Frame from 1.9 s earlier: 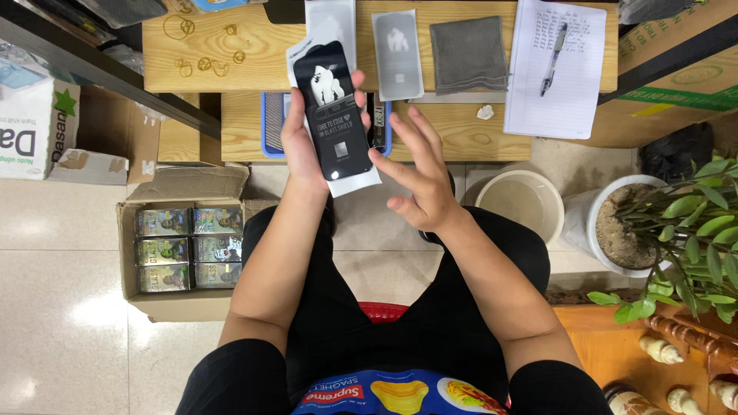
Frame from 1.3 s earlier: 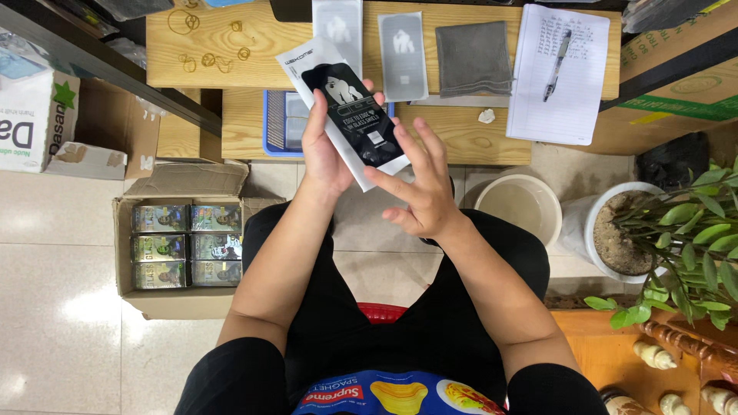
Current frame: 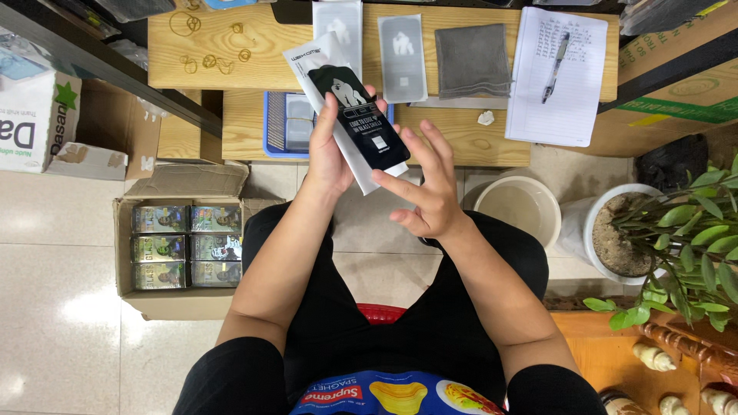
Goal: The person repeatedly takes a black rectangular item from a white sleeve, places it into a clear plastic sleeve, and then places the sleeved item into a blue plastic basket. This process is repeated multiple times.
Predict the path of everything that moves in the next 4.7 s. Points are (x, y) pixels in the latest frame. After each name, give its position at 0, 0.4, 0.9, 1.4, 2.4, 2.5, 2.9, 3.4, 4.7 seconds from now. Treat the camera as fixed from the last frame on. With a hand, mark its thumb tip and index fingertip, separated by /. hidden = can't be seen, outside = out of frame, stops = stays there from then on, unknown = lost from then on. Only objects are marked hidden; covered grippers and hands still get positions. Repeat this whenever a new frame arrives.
black screen protector with gorilla print: (360, 118) (385, 140) (411, 173) (414, 166) (445, 160) stops
white translucent sleeve with printed logo: (340, 118) (370, 132) (402, 152) (409, 135) (384, 122) stops
left hand: (332, 97)/(360, 85) (387, 134)/(378, 95) (429, 180)/(423, 110) (435, 184)/(406, 96) (409, 151)/(379, 90) (408, 150)/(380, 90) stops
right hand: (394, 227)/(373, 180) (408, 216)/(376, 174) (444, 174)/(417, 131) (423, 155)/(440, 102) (496, 131)/(446, 99) (496, 129)/(444, 97) (491, 121)/(437, 97) (493, 125)/(446, 118) (495, 123)/(436, 130)

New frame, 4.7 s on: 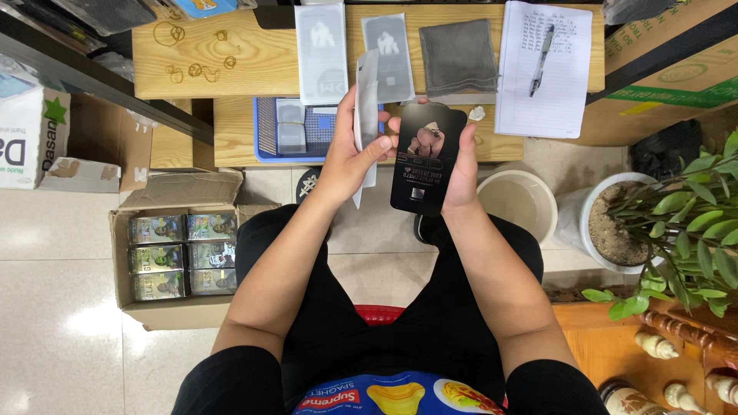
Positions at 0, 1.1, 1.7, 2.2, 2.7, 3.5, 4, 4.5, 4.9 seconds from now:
black screen protector with gorilla print: (428, 158) (428, 157) (420, 144) (396, 135) (397, 140) (396, 144) (359, 114) (396, 154) (408, 164)
white translucent sleeve with printed logo: (367, 123) (367, 124) (389, 130) (368, 142) (368, 145) (377, 149) (335, 132) (380, 158) (387, 167)
left hand: (393, 144)/(365, 92) (393, 144)/(365, 91) (415, 154)/(389, 95) (372, 133)/(408, 132) (368, 140)/(413, 149) (373, 142)/(408, 150) (323, 94)/(378, 100) (380, 132)/(418, 153) (385, 146)/(427, 172)
right hand: (477, 119)/(419, 128) (479, 120)/(423, 123) (451, 124)/(450, 89) (447, 129)/(438, 96) (435, 146)/(443, 107) (412, 169)/(401, 119) (349, 237)/(324, 196) (408, 183)/(383, 131) (463, 152)/(440, 104)

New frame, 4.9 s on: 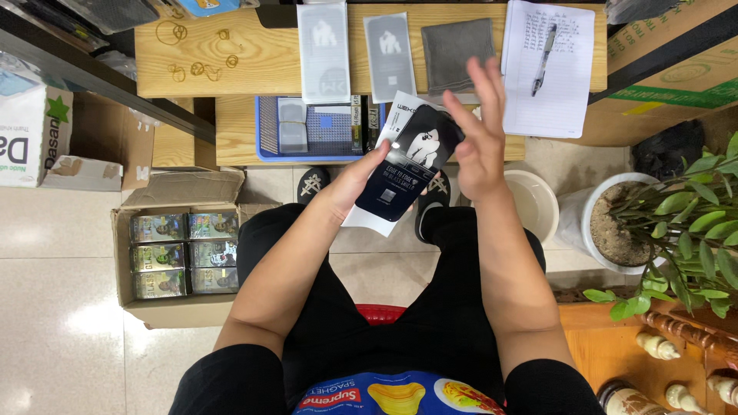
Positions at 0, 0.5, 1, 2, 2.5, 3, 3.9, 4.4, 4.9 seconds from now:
black screen protector with gorilla print: (411, 163) (425, 178) (445, 157) (492, 144) (482, 148) (473, 148) (404, 130) hidden hidden
white translucent sleeve with printed logo: (390, 166) (393, 177) (391, 159) (387, 199) (387, 202) (400, 211) (394, 184) (403, 165) (390, 159)
left hand: (388, 144)/(430, 171) (403, 160)/(438, 185) (401, 154)/(405, 141) (414, 189)/(412, 190) (416, 194)/(412, 195) (425, 202)/(427, 204) (403, 147)/(403, 145) (411, 168)/(409, 154) (390, 131)/(390, 130)
right hand: (466, 151)/(443, 102) (464, 189)/(418, 126) (472, 151)/(439, 114) (568, 95)/(476, 99) (545, 97)/(458, 105) (537, 100)/(454, 102) (429, 127)/(412, 115) (425, 139)/(425, 115) (395, 151)/(396, 131)

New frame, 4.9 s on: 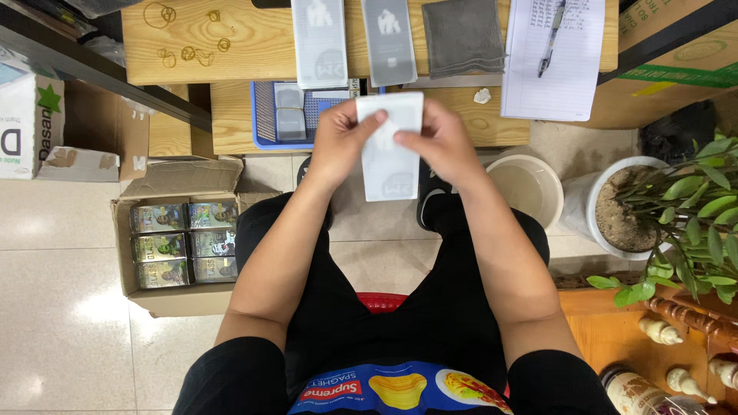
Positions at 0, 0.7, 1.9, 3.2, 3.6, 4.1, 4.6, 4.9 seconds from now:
white translucent sleeve with printed logo: (390, 146) (389, 101) (340, 82) (315, 21) stops
plain white translucent sleeve: (389, 40) (389, 40) (389, 40) (383, 39) (385, 42) (367, 61) (350, 92) (355, 96)
left hand: (389, 117)/(389, 116) (356, 108)/(362, 130) (312, 90)/(325, 109) (354, 56)/(309, 24) (339, 39)/(298, 15) (320, 51)/(341, 33) (318, 65)/(390, 67) (331, 66)/(402, 78)
right hand: (394, 138)/(395, 117) (370, 152)/(370, 169) (375, 152)/(367, 162) (400, 78)/(402, 82) (399, 87)/(415, 83) (394, 127)/(396, 128) (369, 147)/(369, 148) (376, 145)/(373, 139)

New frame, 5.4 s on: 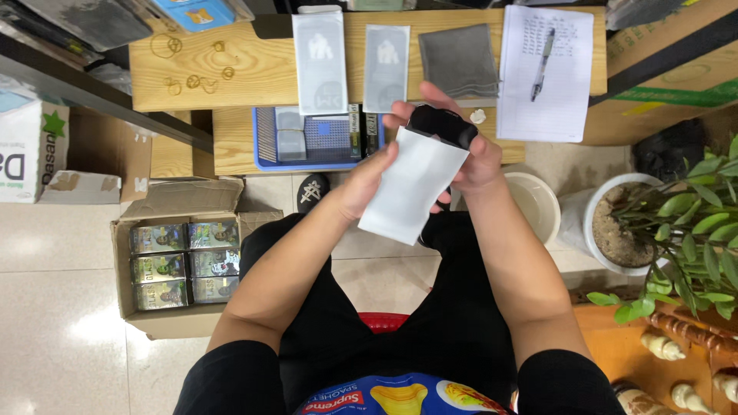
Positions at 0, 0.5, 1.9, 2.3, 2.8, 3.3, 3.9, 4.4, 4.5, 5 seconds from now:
black screen protector with gorilla print: (441, 127) (511, 98) (377, 146) (336, 121) (369, 142) (385, 156) (363, 134) (398, 167) (400, 164) (393, 160)
plain white translucent sleeve: (413, 186) (430, 206) (358, 149) (322, 125) (351, 146) (366, 158) (348, 143) (376, 167) stops
left hand: (401, 146)/(437, 162) (426, 192)/(470, 190) (351, 114)/(392, 113) (297, 92)/(353, 85) (340, 102)/(391, 111) (368, 124)/(412, 132) (332, 104)/(385, 108) (385, 133)/(422, 160) (387, 133)/(426, 158) (379, 131)/(420, 143)
right hand: (483, 144)/(423, 91) (588, 74)/(550, 32) (394, 175)/(377, 122) (350, 239)/(319, 196) (384, 199)/(353, 157) (428, 156)/(423, 92) (365, 219)/(334, 172) (416, 168)/(395, 112) (413, 171)/(400, 107) (415, 162)/(405, 101)

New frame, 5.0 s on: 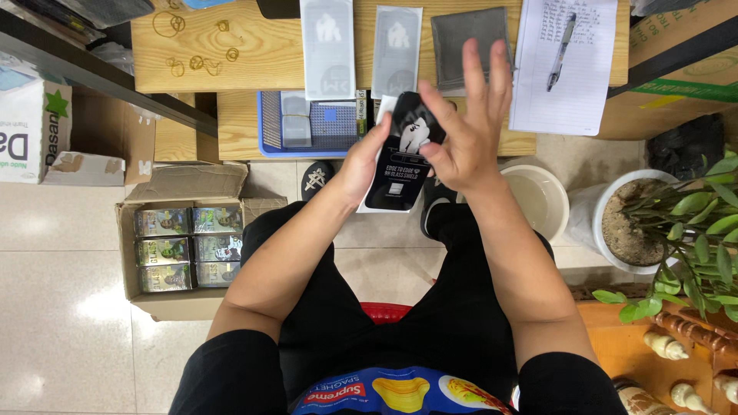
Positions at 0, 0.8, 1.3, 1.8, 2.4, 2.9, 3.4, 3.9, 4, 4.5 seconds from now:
black screen protector with gorilla print: (405, 151) (383, 128) (350, 109) (317, 87) (336, 94) (334, 96) (360, 110) (407, 161) (412, 161) (420, 139)
plain white translucent sleeve: (389, 154) (363, 130) (350, 118) (315, 98) (330, 107) (328, 108) (345, 122) (392, 150) (396, 150) (395, 122)
left hand: (391, 121)/(434, 134) (356, 91)/(386, 89) (318, 76)/(381, 76) (272, 67)/(320, 37) (288, 73)/(307, 45) (286, 75)/(306, 47) (324, 75)/(341, 49) (423, 144)/(423, 95) (430, 154)/(425, 99) (421, 142)/(404, 78)
right hand: (428, 155)/(420, 89) (425, 158)/(416, 93) (405, 179)/(379, 125) (389, 200)/(357, 149) (384, 196)/(361, 144) (390, 196)/(370, 141) (387, 224)/(359, 174) (439, 164)/(413, 120) (443, 151)/(423, 106) (441, 124)/(431, 79)

